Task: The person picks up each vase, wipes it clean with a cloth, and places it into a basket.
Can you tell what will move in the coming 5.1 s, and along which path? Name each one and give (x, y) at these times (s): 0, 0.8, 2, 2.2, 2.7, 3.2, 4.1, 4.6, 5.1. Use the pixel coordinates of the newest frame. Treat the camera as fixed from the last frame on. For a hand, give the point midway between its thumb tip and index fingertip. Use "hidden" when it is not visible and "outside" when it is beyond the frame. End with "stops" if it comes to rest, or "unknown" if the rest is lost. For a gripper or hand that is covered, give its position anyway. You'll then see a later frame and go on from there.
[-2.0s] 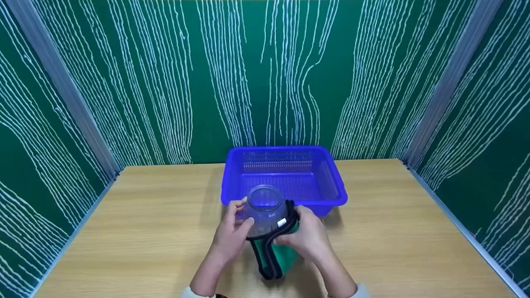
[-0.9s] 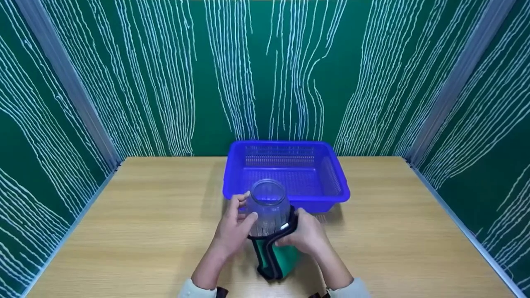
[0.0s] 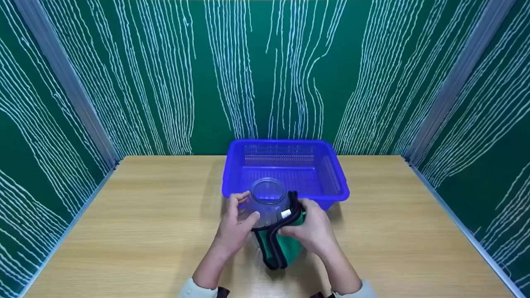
green cloth with black trim: (282, 238) (283, 234) (282, 248) (281, 239) (286, 225) (281, 240) (286, 246) (294, 241) (318, 240)
right hand: (298, 214) (299, 209) (294, 222) (296, 214) (296, 197) (298, 219) (305, 225) (325, 217) (354, 208)

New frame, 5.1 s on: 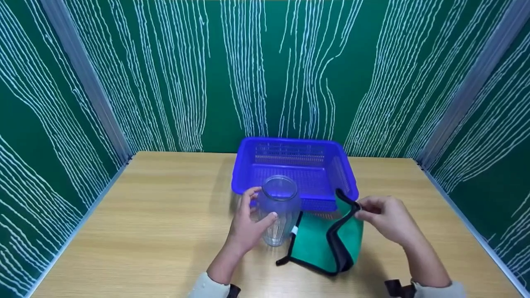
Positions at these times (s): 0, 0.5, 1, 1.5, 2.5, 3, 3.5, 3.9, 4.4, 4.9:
clear glass vase: (278, 209) (279, 209) (277, 209) (278, 210) (277, 195) (275, 156) (283, 156) (278, 160) (279, 162) (287, 164)
left hand: (279, 199) (279, 200) (281, 205) (283, 205) (284, 189) (284, 153) (291, 152) (285, 159) (286, 161) (295, 163)
right hand: (364, 210) (338, 220) (326, 224) (334, 198) (325, 194) stops

